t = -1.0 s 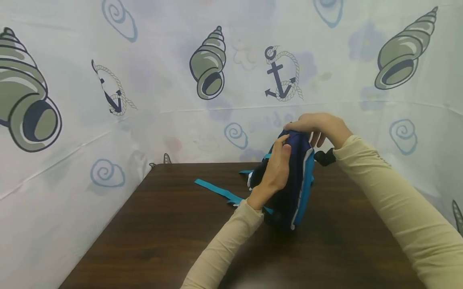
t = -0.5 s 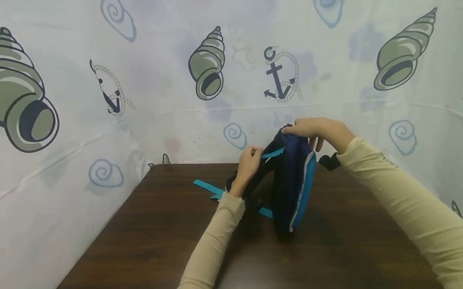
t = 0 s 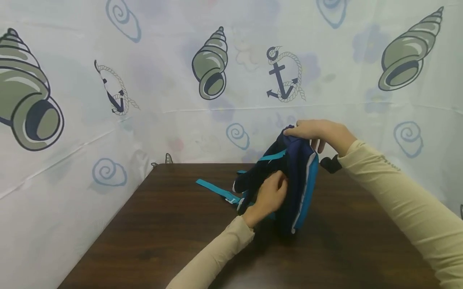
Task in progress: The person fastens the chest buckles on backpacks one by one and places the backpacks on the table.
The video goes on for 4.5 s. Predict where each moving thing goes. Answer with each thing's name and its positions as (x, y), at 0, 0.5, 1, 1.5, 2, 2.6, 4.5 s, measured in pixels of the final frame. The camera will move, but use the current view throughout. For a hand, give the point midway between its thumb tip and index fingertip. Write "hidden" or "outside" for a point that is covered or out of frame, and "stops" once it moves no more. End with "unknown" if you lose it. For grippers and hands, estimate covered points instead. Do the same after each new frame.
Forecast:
navy backpack with turquoise straps: (292, 180) (295, 181) (298, 181) (299, 182) (297, 183) (301, 184) (310, 191)
right hand: (284, 133) (287, 132) (294, 135) (294, 137) (290, 136) (300, 140) (326, 160)

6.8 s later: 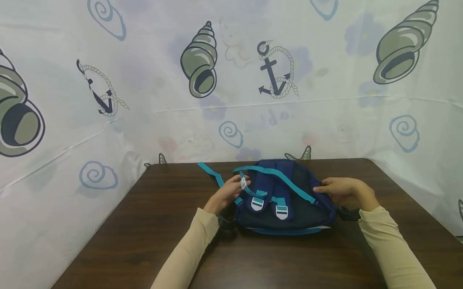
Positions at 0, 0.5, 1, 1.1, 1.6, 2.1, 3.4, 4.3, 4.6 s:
left hand: (242, 180) (242, 181) (242, 181) (242, 181) (242, 180) (238, 181) (249, 184) (250, 175) (249, 171)
right hand: (310, 190) (310, 191) (310, 191) (311, 191) (313, 189) (298, 182) (262, 203) (263, 200) (265, 199)

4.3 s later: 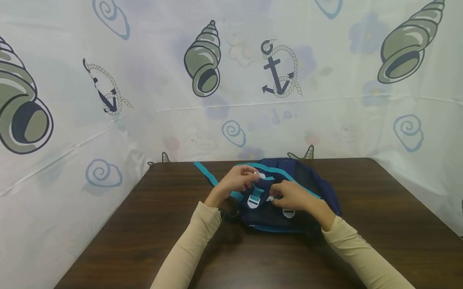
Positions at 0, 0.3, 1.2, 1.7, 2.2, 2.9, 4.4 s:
left hand: (253, 174) (252, 170) (250, 160) (252, 160) (255, 162) (260, 167) (265, 170)
right hand: (266, 199) (268, 198) (284, 177) (287, 169) (287, 167) (285, 168) (281, 172)

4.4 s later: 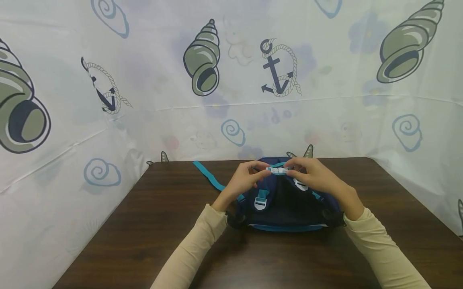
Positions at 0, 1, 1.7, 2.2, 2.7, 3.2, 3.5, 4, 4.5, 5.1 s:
left hand: (264, 170) (265, 171) (265, 172) (266, 173) (267, 173) (268, 174) (269, 176) (271, 177) (271, 179) (271, 182)
right hand: (280, 172) (279, 173) (278, 174) (277, 175) (277, 175) (278, 176) (276, 177) (277, 179) (277, 180) (276, 183)

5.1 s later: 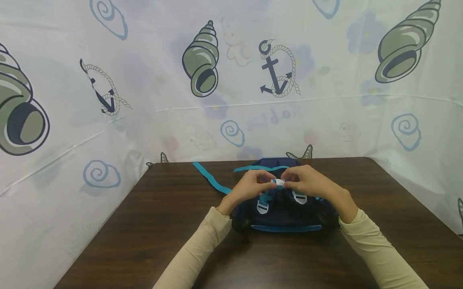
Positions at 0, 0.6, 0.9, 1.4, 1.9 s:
left hand: (270, 182) (270, 187) (269, 188) (269, 190) (269, 193)
right hand: (276, 183) (276, 188) (276, 189) (275, 191) (275, 194)

